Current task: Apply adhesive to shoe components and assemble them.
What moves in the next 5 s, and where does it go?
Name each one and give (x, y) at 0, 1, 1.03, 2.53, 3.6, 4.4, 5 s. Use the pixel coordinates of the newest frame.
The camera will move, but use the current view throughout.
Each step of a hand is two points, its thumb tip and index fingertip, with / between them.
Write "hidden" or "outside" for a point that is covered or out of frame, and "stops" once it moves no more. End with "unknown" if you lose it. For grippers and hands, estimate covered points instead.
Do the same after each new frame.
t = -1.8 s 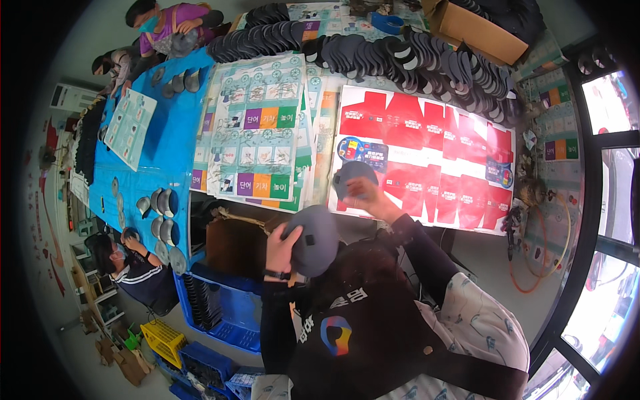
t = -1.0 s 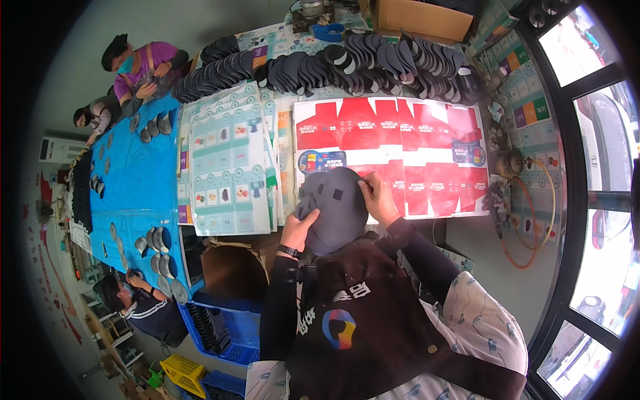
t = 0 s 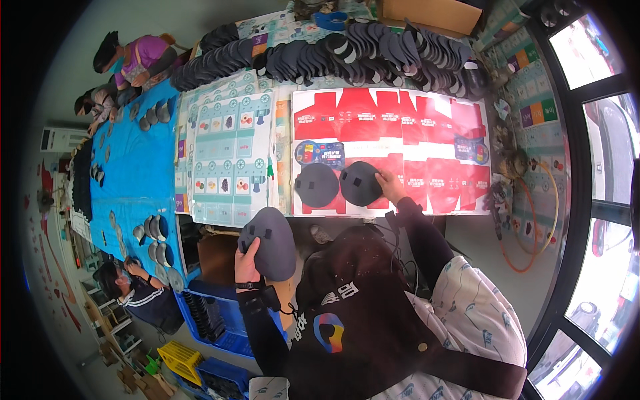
dark gray round fabric piece: hidden hidden hidden (407, 192) (435, 188) (445, 185) (445, 185)
dark gray round fabric pieces: (269, 244) (321, 235) (321, 236) (386, 210) (341, 209) (361, 213) (257, 218)
left hand: (257, 239)/(257, 228) (317, 230)/(314, 214) (317, 232)/(314, 216) (392, 199)/(388, 181) (334, 209)/(330, 190) (356, 212)/(353, 189) (248, 212)/(251, 203)
right hand: (375, 174)/(373, 175) (422, 185)/(419, 183) (419, 184)/(416, 182) (428, 175)/(423, 170) (455, 177)/(452, 177) (423, 176)/(425, 162) (334, 136)/(335, 136)

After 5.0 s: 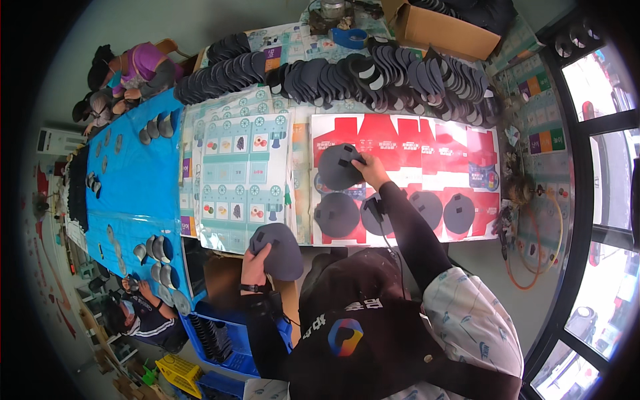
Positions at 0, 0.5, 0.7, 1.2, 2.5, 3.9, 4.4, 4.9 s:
dark gray round fabric piece: hidden hidden (316, 204) (378, 163) stops
dark gray round fabric pieces: (278, 251) (281, 242) (307, 235) (312, 220) (371, 207) (461, 171) stops
left hand: (269, 245)/(270, 235) (271, 236)/(273, 226) (301, 209)/(303, 202) (309, 213)/(307, 204) (362, 199)/(357, 197) (404, 198)/(400, 188) (322, 230)/(318, 221) (288, 287)/(297, 286)
right hand: (354, 164)/(354, 164) (349, 161)/(360, 150) (327, 204)/(326, 194) (393, 163)/(392, 163) (439, 165)/(436, 166) (462, 176)/(459, 169) (460, 169)/(458, 164) (463, 172)/(465, 172)

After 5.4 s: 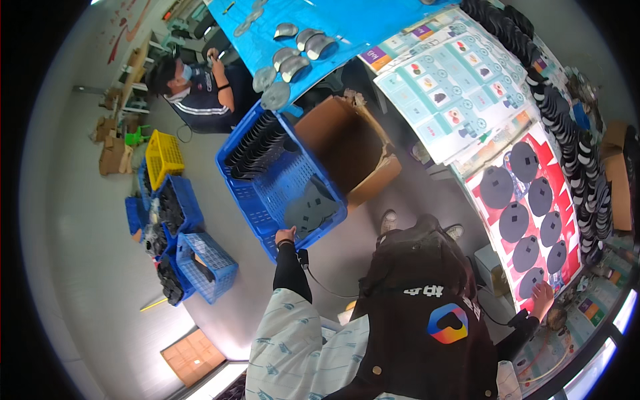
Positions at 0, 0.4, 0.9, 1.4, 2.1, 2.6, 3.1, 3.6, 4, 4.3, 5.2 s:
dark gray round fabric piece: (312, 207) (324, 201) (321, 205) (529, 283) (544, 282) (542, 282) (550, 289) stops
left hand: (298, 230)/(290, 235) (321, 202)/(307, 204) (314, 200)/(314, 192) (530, 273)/(533, 263) (510, 241)/(506, 235) (509, 236)/(504, 231) (501, 185)/(499, 183) (525, 147)/(524, 152) (546, 180)/(546, 189) (555, 210)/(553, 219) (476, 166)/(474, 167)
right hand: (544, 284)/(543, 282) (554, 283)/(551, 281) (519, 278)/(521, 273) (533, 286)/(534, 278) (546, 284)/(545, 283) (544, 285)/(544, 289) (544, 280)/(536, 275) (552, 256)/(546, 245) (560, 241)/(554, 232) (566, 264)/(564, 255) (549, 305)/(549, 299)

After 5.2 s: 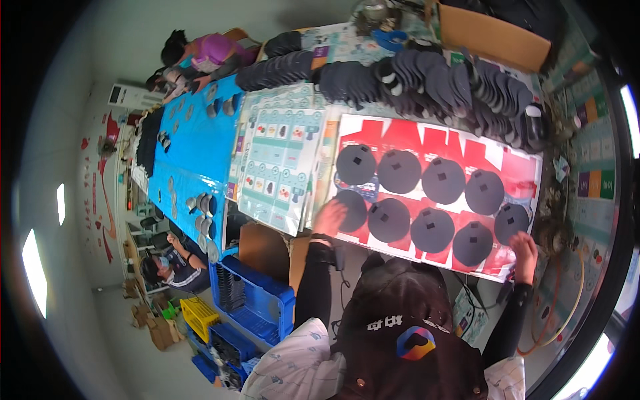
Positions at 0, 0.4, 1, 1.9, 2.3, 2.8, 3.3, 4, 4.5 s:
adhesive spray gun with hoses: (524, 273) (524, 273) (521, 265) (393, 251) (366, 217) (359, 216) (361, 204) (371, 221) (365, 218)
left hand: (328, 207)/(334, 205) (299, 221)/(301, 223) (305, 240)/(304, 251) (313, 261)/(315, 261) (301, 260)/(304, 260) (306, 271)/(310, 272) (309, 270)/(314, 270) (314, 274)/(316, 275) (313, 275)/(316, 275)
right hand: (523, 240)/(520, 234) (510, 284)/(508, 280) (511, 284)/(528, 277) (387, 270)/(394, 251) (356, 227)/(362, 221) (356, 225)/(359, 215) (357, 215)/(357, 205) (363, 230)/(367, 225) (357, 229)/(360, 223)

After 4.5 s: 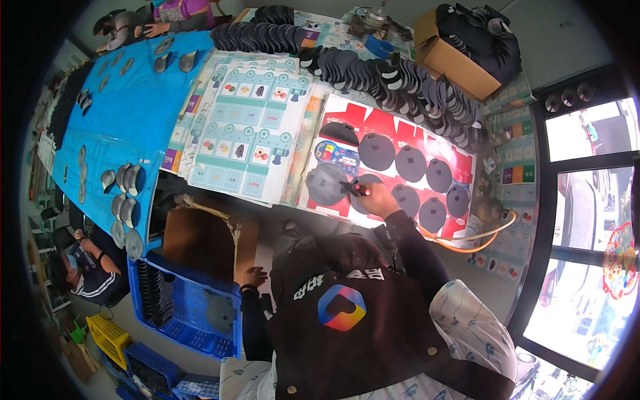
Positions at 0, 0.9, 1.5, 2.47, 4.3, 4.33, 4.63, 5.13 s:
adhesive spray gun with hoses: (356, 188) (392, 195) (401, 198) (398, 209) (432, 223) (431, 222) (425, 222) (438, 212)
left hand: (260, 266)/(262, 267) (264, 264)/(265, 264) (268, 265)/(270, 266) (262, 261)/(264, 262) (285, 260)/(286, 262) (286, 261)/(287, 262) (284, 267)/(285, 268) (291, 292)/(293, 292)
right hand: (356, 196)/(355, 192) (393, 203)/(393, 197) (401, 202)/(401, 203) (398, 219)/(396, 214) (438, 226)/(435, 225) (436, 227)/(434, 225) (429, 226)/(425, 222) (442, 217)/(440, 214)

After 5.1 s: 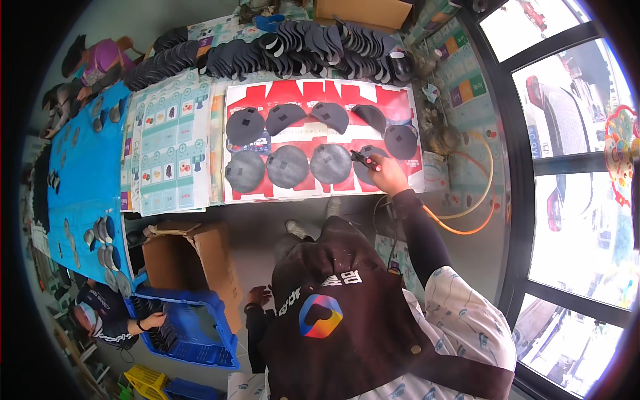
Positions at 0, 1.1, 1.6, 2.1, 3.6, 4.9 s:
adhesive spray gun with hoses: (365, 160) (391, 163) (403, 166) (391, 172) (420, 144) (421, 155)
left hand: (264, 286)/(267, 285) (273, 267)/(271, 262) (270, 267)/(269, 260) (265, 260)/(267, 260) (273, 269)/(273, 265) (273, 268)/(273, 265)
right hand: (370, 164)/(370, 162) (396, 169)/(393, 163) (408, 171)/(406, 169) (393, 180)/(391, 176) (421, 150)/(420, 145) (425, 164)/(422, 167)

